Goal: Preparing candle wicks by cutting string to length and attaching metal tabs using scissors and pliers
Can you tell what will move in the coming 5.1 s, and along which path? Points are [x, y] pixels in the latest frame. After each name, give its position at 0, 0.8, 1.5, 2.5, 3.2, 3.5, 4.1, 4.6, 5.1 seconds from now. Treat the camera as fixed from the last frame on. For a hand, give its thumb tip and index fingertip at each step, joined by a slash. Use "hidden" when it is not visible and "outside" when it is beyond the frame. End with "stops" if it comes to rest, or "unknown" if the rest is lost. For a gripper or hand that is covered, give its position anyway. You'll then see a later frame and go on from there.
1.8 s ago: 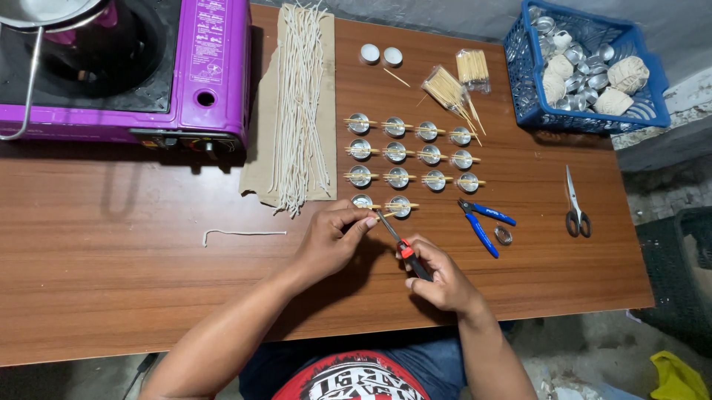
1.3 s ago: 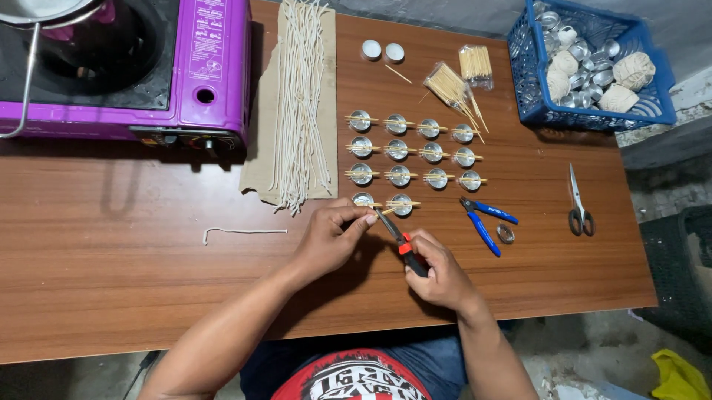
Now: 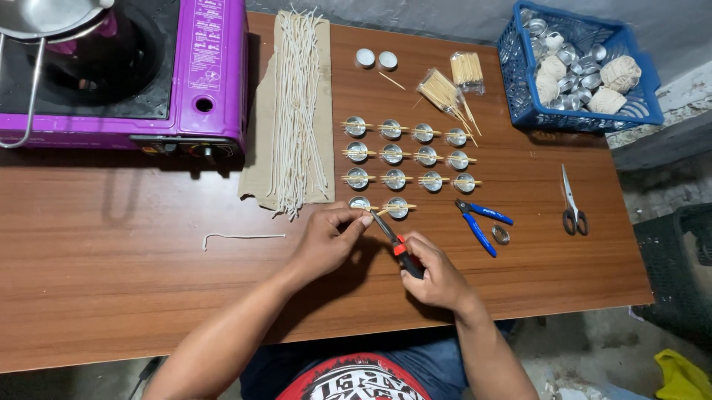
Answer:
red and black needle-nose pliers: [399, 247] [401, 244] [412, 239] [544, 190] [545, 198] stops
right hand: [401, 272]/[405, 263] [404, 270]/[408, 261] [406, 275]/[412, 261] [527, 200]/[544, 207] [420, 223]/[420, 210] [390, 224]/[388, 220] stops

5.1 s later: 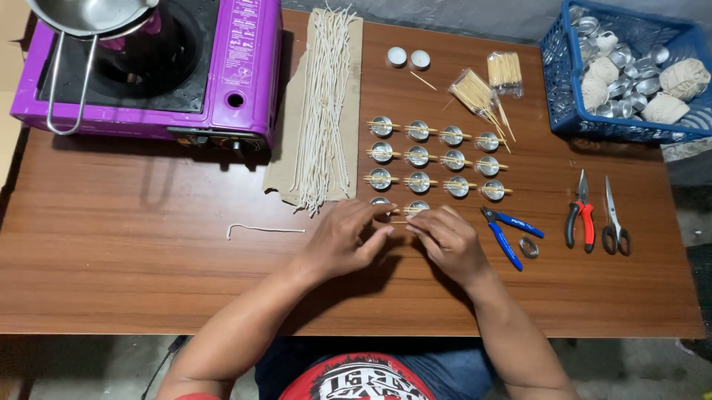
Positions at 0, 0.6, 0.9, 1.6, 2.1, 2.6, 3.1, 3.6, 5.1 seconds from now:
toothpick wick holder: [398, 223] [408, 214] [412, 220] [485, 190] [419, 212] [397, 229] [397, 232] [397, 235] [393, 257]
short wick with metal tab: hidden hidden hidden hidden [374, 211] [380, 216] [384, 221] [387, 227] [387, 249]
left hand: [391, 231]/[394, 211] [336, 253]/[335, 244] [339, 247]/[335, 241] [348, 218]/[352, 214] [372, 220]/[377, 211] [378, 217]/[376, 203] [380, 221]/[382, 206] [383, 228]/[384, 209] [382, 252]/[386, 234]
right hand: [407, 227]/[406, 224] [418, 219]/[416, 214] [418, 226]/[416, 217] [481, 196]/[489, 188] [427, 218]/[428, 211] [404, 240]/[403, 234] [402, 240]/[399, 237] [402, 242]/[399, 239] [399, 263]/[394, 260]

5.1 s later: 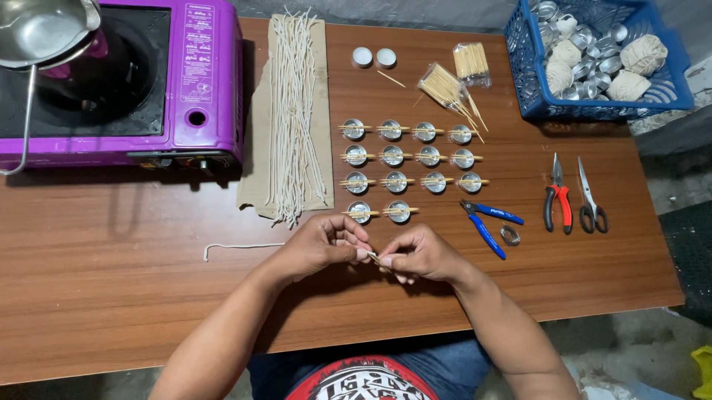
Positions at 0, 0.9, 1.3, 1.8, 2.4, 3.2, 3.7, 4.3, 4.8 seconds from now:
toothpick wick holder: [378, 261] [380, 269] [379, 267] [379, 271] [378, 282] [377, 286] [374, 267] stops
short wick with metal tab: [370, 254] [370, 262] [370, 262] [371, 268] [369, 278] [371, 283] [365, 262] stops
left hand: [365, 258]/[368, 239] [364, 264]/[368, 247] [363, 266]/[366, 249] [365, 270]/[367, 254] [362, 281]/[364, 263] [364, 287]/[368, 269] [358, 270]/[359, 251] [359, 272]/[363, 253] [363, 271]/[365, 254]
right hand: [384, 266]/[379, 264] [381, 266]/[382, 270] [380, 265]/[383, 269] [379, 271]/[382, 274] [378, 282]/[380, 285] [377, 284]/[378, 287] [382, 283]/[378, 272] [377, 272]/[378, 271] [378, 271]/[380, 272]

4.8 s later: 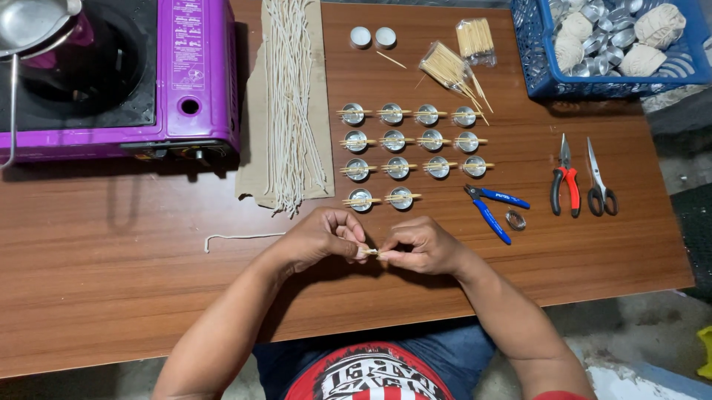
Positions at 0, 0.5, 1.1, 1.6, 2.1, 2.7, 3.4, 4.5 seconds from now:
toothpick wick holder: [375, 252] [375, 255] [373, 255] [370, 234] [373, 232] [372, 228] [372, 226] [375, 218]
short wick with metal tab: [372, 251] [372, 254] [371, 254] [367, 233] [370, 230] [369, 227] [368, 227] [368, 219]
left hand: [365, 258]/[366, 240] [365, 258]/[366, 243] [365, 258]/[367, 244] [356, 238]/[363, 231] [359, 227]/[362, 228] [356, 226]/[359, 224] [358, 235]/[364, 228] [354, 222]/[357, 219]
right hand: [379, 257]/[381, 258] [378, 259]/[382, 260] [379, 258]/[382, 261] [383, 242]/[388, 243] [382, 239]/[385, 240] [383, 231]/[384, 235] [385, 229]/[383, 227] [397, 221]/[396, 216]

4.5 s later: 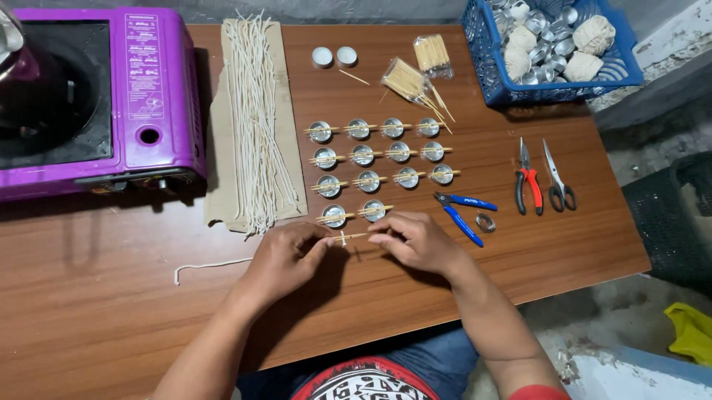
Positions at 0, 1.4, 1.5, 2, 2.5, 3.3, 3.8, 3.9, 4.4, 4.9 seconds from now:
toothpick wick holder: [349, 237] [330, 214] [329, 210] [325, 204] [327, 208] [328, 211] [329, 209] [329, 209] [332, 213] [333, 217]
short wick with metal tab: [343, 238] [328, 214] [325, 210] [321, 206] [324, 209] [324, 212] [326, 211] [325, 211] [328, 214] [330, 218]
aluminum tealight cup: hidden hidden hidden hidden hidden hidden [542, 80] [526, 90] [427, 200] [415, 207]
left hand: [329, 243]/[332, 239] [315, 222]/[312, 219] [313, 220]/[310, 218] [309, 215]/[306, 212] [313, 218]/[309, 214] [313, 221]/[310, 215] [314, 220]/[311, 216] [315, 220]/[310, 217] [316, 224]/[315, 219] [320, 227]/[320, 222]
right hand: [371, 238]/[370, 233] [542, 100]/[537, 97] [554, 84]/[547, 81] [548, 70]/[560, 75] [548, 65]/[553, 75] [549, 55]/[551, 54] [542, 80]/[541, 81] [523, 99]/[525, 101] [426, 214]/[439, 190] [411, 219]/[422, 193]

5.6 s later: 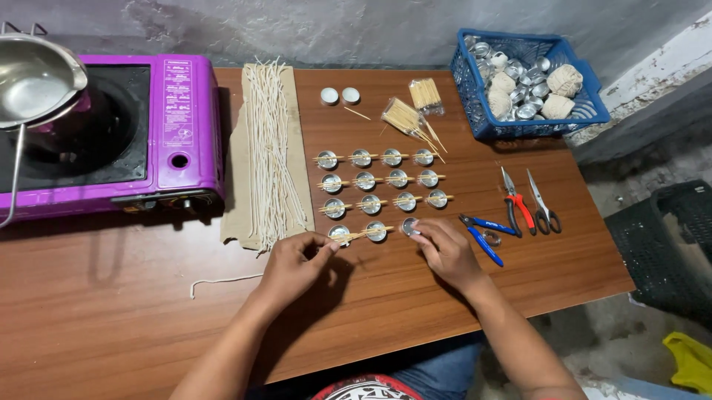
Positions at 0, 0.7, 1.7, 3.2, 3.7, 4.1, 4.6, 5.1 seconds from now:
toothpick wick holder: [347, 238] [358, 256] [411, 227] stops
short wick with metal tab: [345, 239] [357, 258] [411, 228] stops
length of white wick string: [227, 280] [227, 280] [227, 280] [227, 280] [262, 275] [260, 276] [269, 274] [282, 262]
left hand: [335, 254]/[337, 252] [346, 267]/[346, 259] [348, 263]/[345, 258] [325, 244]/[323, 239] [262, 262]/[259, 263] [252, 282]/[251, 277] [260, 272]/[250, 275] [268, 263]/[269, 262]
right hand: [411, 238]/[411, 228] [374, 258]/[372, 253] [424, 227]/[421, 222] [425, 229]/[421, 221] [430, 230]/[427, 218] [487, 211]/[484, 204] [548, 224]/[555, 215] [544, 220]/[549, 214]

